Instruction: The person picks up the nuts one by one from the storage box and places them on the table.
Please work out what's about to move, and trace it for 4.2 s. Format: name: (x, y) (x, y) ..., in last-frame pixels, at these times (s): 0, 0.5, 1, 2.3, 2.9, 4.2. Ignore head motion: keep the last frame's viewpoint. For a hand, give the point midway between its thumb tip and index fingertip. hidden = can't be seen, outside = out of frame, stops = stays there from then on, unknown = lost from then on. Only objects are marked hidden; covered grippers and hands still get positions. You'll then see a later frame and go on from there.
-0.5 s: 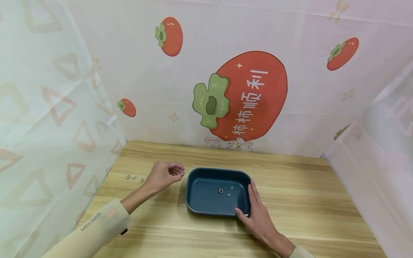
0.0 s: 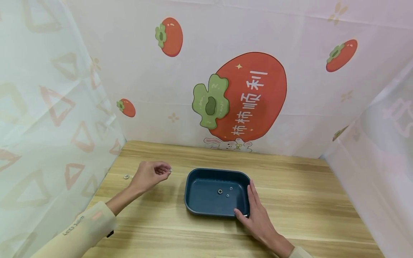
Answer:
silver hex nut: (170, 170) (159, 171) (155, 170) (155, 179) stops
left hand: (166, 173) (155, 172) (150, 173) (147, 181) (149, 184) (149, 185)

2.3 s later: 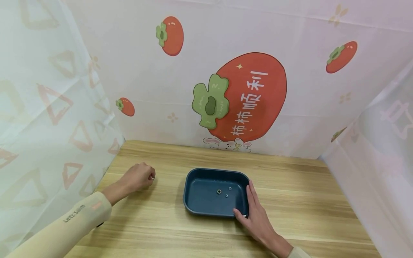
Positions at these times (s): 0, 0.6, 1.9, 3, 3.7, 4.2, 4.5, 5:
left hand: (146, 180) (148, 184) (148, 184) (172, 170) (196, 175) (204, 180) (208, 184) (214, 188)

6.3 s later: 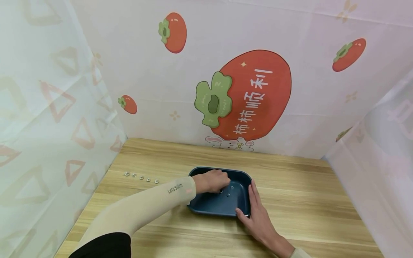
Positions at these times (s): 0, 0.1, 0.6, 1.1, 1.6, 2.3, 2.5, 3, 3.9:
large dark hex nut: (221, 191) (221, 191) (221, 191) (220, 188) (219, 183) (214, 179) (212, 178) (210, 179) (186, 178)
left hand: (218, 192) (218, 192) (217, 192) (217, 190) (215, 186) (210, 181) (209, 181) (206, 182) (182, 181)

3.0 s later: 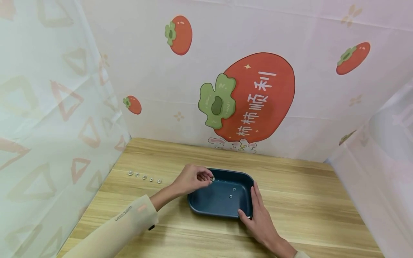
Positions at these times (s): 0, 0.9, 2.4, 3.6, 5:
large dark hex nut: (212, 179) (189, 178) (141, 176) (124, 181) (125, 185)
left hand: (209, 182) (185, 182) (135, 180) (119, 184) (120, 187)

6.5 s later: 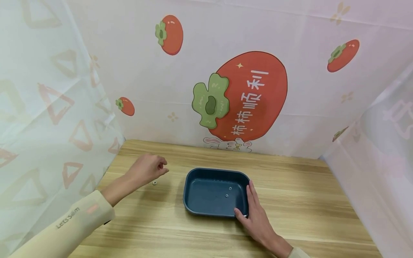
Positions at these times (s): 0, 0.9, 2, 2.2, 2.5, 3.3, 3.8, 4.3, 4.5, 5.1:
left hand: (162, 169) (201, 169) (222, 189) (221, 191) (221, 194) (224, 197) (225, 197) (224, 198) stops

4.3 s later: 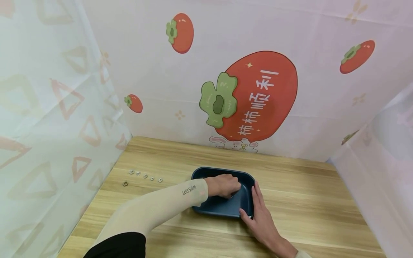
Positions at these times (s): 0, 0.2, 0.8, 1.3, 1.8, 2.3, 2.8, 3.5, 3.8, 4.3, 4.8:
small silver hex nut: hidden hidden hidden (229, 191) (229, 187) (227, 185) (220, 182) (198, 179) (188, 178) (175, 179) (161, 178)
left hand: (229, 198) (229, 197) (227, 195) (225, 194) (227, 190) (225, 188) (218, 184) (195, 182) (186, 181) (172, 181) (158, 181)

